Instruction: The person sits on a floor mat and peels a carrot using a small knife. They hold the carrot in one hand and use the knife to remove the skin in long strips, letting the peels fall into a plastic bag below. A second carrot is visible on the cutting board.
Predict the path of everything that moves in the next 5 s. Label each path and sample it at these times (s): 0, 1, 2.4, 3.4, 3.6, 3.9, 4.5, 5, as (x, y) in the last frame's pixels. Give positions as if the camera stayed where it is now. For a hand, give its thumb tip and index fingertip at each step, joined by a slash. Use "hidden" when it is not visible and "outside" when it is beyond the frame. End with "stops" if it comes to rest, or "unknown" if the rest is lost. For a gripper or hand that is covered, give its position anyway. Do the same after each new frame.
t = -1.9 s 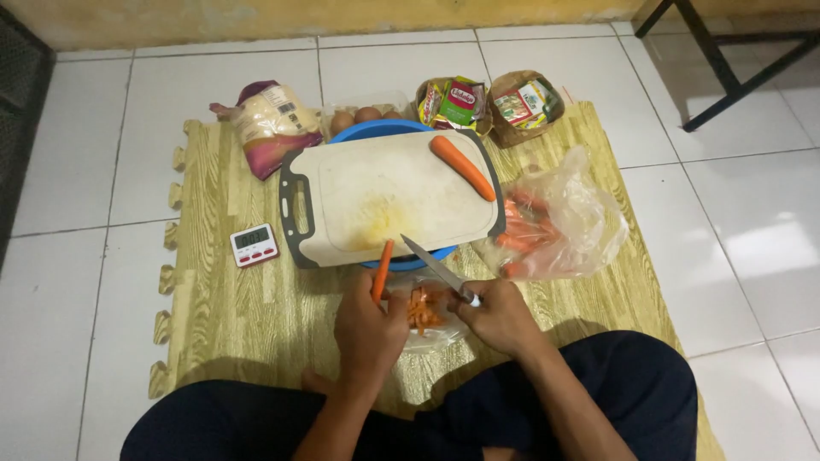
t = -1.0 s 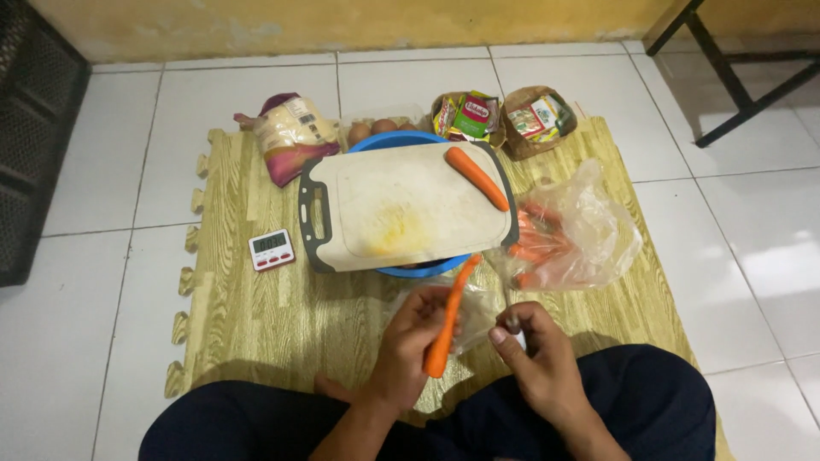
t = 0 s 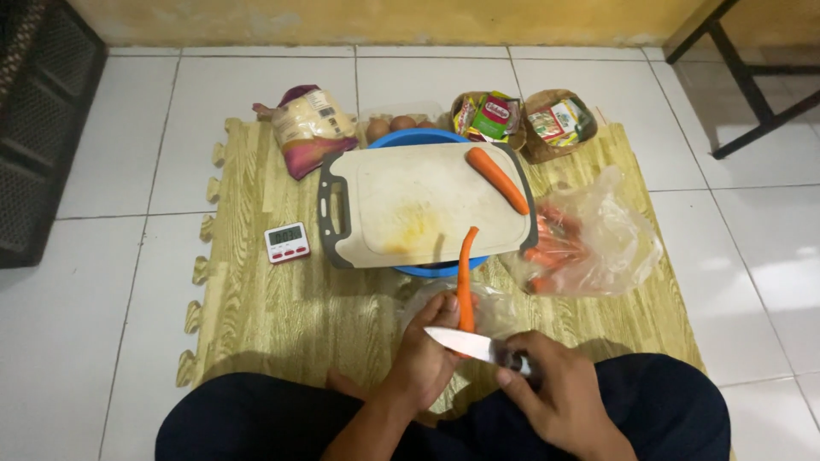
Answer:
small kitchen knife: (484, 348) (475, 376) (468, 372) (458, 365) (459, 364) (468, 359) (471, 351) (471, 345)
left hand: (452, 298)/(472, 303) (434, 295)/(462, 308) (436, 298)/(464, 314) (445, 302)/(477, 310) (446, 301)/(475, 311) (441, 301)/(473, 313) (442, 305)/(475, 309) (445, 306)/(476, 318)
right hand: (499, 372)/(505, 353) (489, 388)/(502, 381) (484, 384)/(501, 381) (476, 377)/(493, 372) (477, 376)/(494, 371) (484, 369)/(502, 370) (487, 363)/(503, 365) (486, 358)/(498, 358)

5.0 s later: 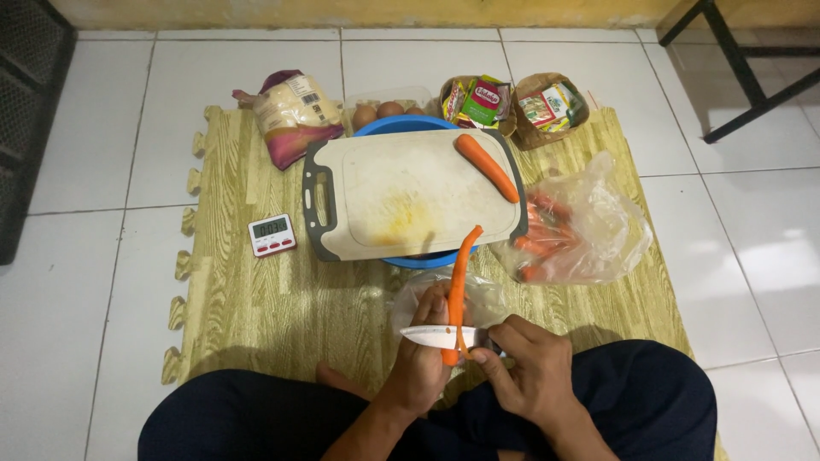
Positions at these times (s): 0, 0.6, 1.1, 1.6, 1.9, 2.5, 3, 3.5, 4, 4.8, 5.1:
long thin curved carrot: (456, 295) (457, 294) (454, 294) (456, 299) (460, 301) (471, 312) (460, 296) (463, 296) (460, 298) (465, 309) (460, 307)
small kitchen knife: (463, 337) (462, 338) (468, 335) (476, 332) (477, 326) (484, 313) (472, 317) (476, 308) (480, 304) (483, 295) (476, 301)
left hand: (435, 298)/(467, 310) (437, 299)/(467, 307) (431, 299)/(463, 306) (436, 304)/(461, 310) (447, 307)/(469, 310) (451, 312)/(464, 280) (447, 313)/(473, 299) (470, 326)/(474, 329) (465, 322)/(475, 318) (468, 332)/(470, 300) (462, 331)/(463, 301)
right hand: (477, 350)/(490, 349) (478, 351)/(492, 348) (484, 345)/(498, 348) (492, 344)/(504, 344) (492, 338)/(504, 338) (497, 327)/(508, 330) (487, 330)/(501, 336) (488, 321)/(503, 331) (493, 318)/(511, 327) (493, 308)/(509, 319) (488, 316)/(500, 322)

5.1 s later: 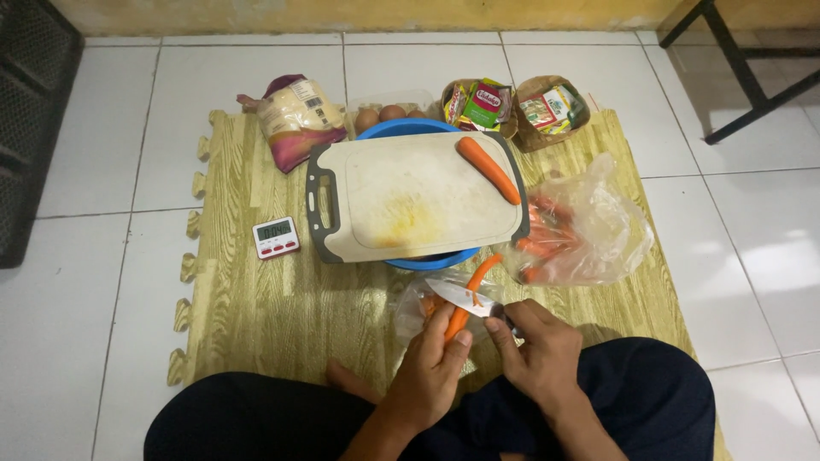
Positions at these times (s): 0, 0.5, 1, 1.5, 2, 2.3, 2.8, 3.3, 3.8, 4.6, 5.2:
long thin curved carrot: (463, 310) (459, 308) (455, 308) (447, 302) (434, 293) (435, 293) (438, 290) (435, 291) (432, 293) (447, 297) (474, 304)
small kitchen knife: (478, 303) (485, 298) (487, 300) (496, 292) (479, 300) (474, 301) (471, 309) (468, 306) (475, 297) (499, 285) (540, 283)
left hand: (465, 333)/(466, 304) (462, 332)/(466, 304) (458, 332)/(461, 304) (449, 324)/(452, 291) (462, 315)/(440, 305) (450, 305)/(444, 293) (454, 305)/(455, 296) (466, 308)/(451, 296) (470, 307)/(438, 302) (452, 309)/(449, 306) (461, 312)/(479, 310)
right hand: (491, 319)/(502, 325) (499, 311)/(505, 318) (499, 315)/(506, 321) (509, 308)/(520, 318) (491, 314)/(507, 323) (486, 316)/(505, 324) (480, 318)/(501, 327) (475, 315)/(499, 325) (484, 310)/(506, 319) (508, 303)/(512, 315) (503, 292)/(502, 288)

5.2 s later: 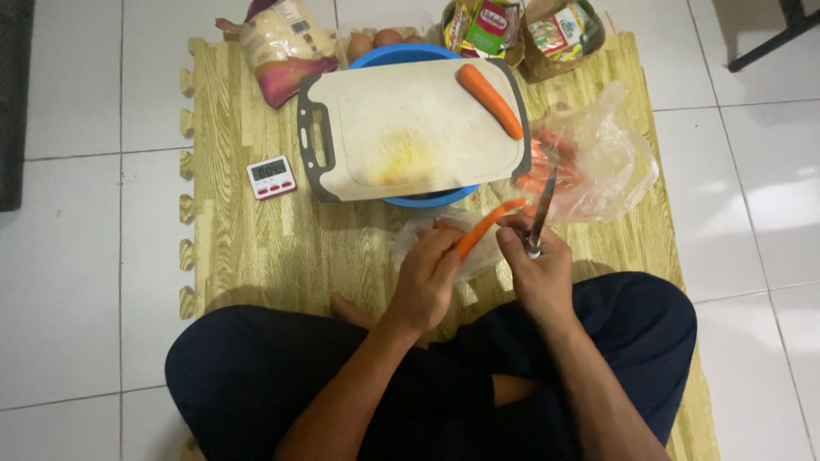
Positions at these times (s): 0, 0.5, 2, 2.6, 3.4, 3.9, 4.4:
long thin curved carrot: (470, 239) (468, 238) (457, 193) (457, 191) stops
small kitchen knife: (541, 218) (521, 222) (502, 238) (470, 270) stops
left hand: (457, 248)/(476, 246) (456, 239)/(475, 233) (452, 225)/(468, 207) (458, 226)/(467, 194) (453, 230)/(452, 195) stops
right hand: (501, 228)/(501, 223) (491, 236)/(493, 238) (509, 249)/(514, 270) (481, 279)/(497, 278) (477, 275)/(496, 275) stops

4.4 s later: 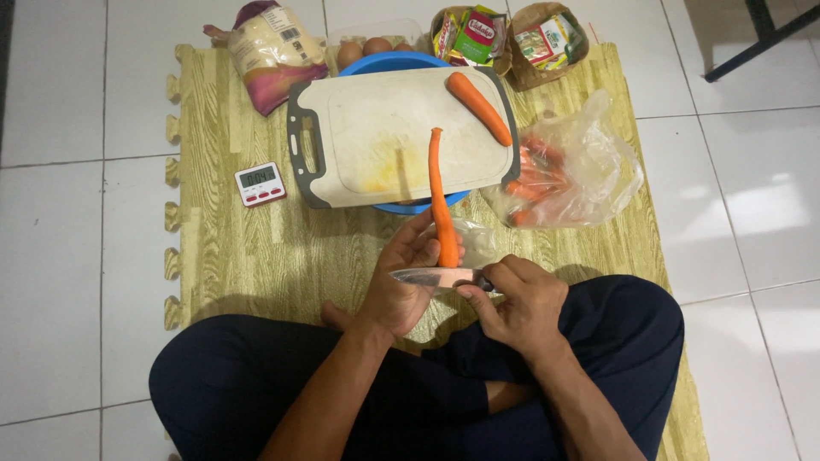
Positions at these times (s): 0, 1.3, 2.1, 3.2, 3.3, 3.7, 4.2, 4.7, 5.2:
long thin curved carrot: (438, 201) (435, 200) (442, 203) (456, 213) (455, 213) (455, 212) (464, 219) (459, 219) (444, 204)
small kitchen knife: (454, 278) (456, 275) (461, 273) (466, 268) (466, 268) (466, 267) (464, 264) (474, 251) (466, 271)
left hand: (437, 245)/(436, 209) (434, 247)/(435, 209) (436, 251)/(439, 214) (438, 255)/(450, 222) (438, 256)/(450, 220) (438, 258)/(448, 220) (443, 256)/(452, 219) (441, 254)/(463, 235) (439, 250)/(445, 215)
right hand: (463, 285)/(485, 287) (463, 286)/(488, 291) (470, 284)/(492, 289) (476, 279)/(497, 287) (476, 278)/(497, 287) (477, 279)/(498, 286) (475, 276)/(497, 287) (481, 258)/(500, 271) (474, 281)/(495, 287)

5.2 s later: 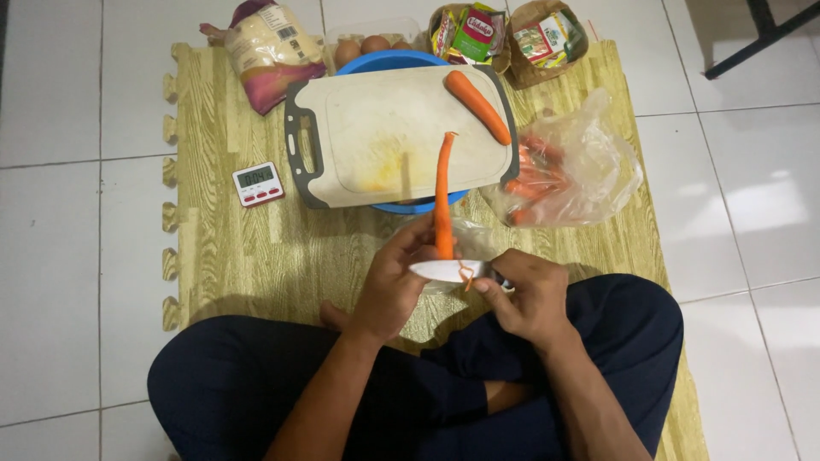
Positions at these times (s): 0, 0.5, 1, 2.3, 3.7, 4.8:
long thin curved carrot: (442, 202) (446, 204) (454, 213) (469, 232) (453, 235) (443, 248)
small kitchen knife: (465, 270) (463, 270) (466, 261) (470, 259) (480, 245) (472, 234)
left hand: (438, 249)/(443, 213) (432, 251)/(442, 216) (438, 256)/(446, 220) (449, 264)/(467, 231) (434, 269)/(454, 236) (432, 281)/(443, 241)
right hand: (473, 280)/(494, 286) (473, 278)/(492, 284) (474, 272)/(495, 277) (476, 267)/(499, 279) (485, 256)/(502, 268) (478, 245)/(495, 259)

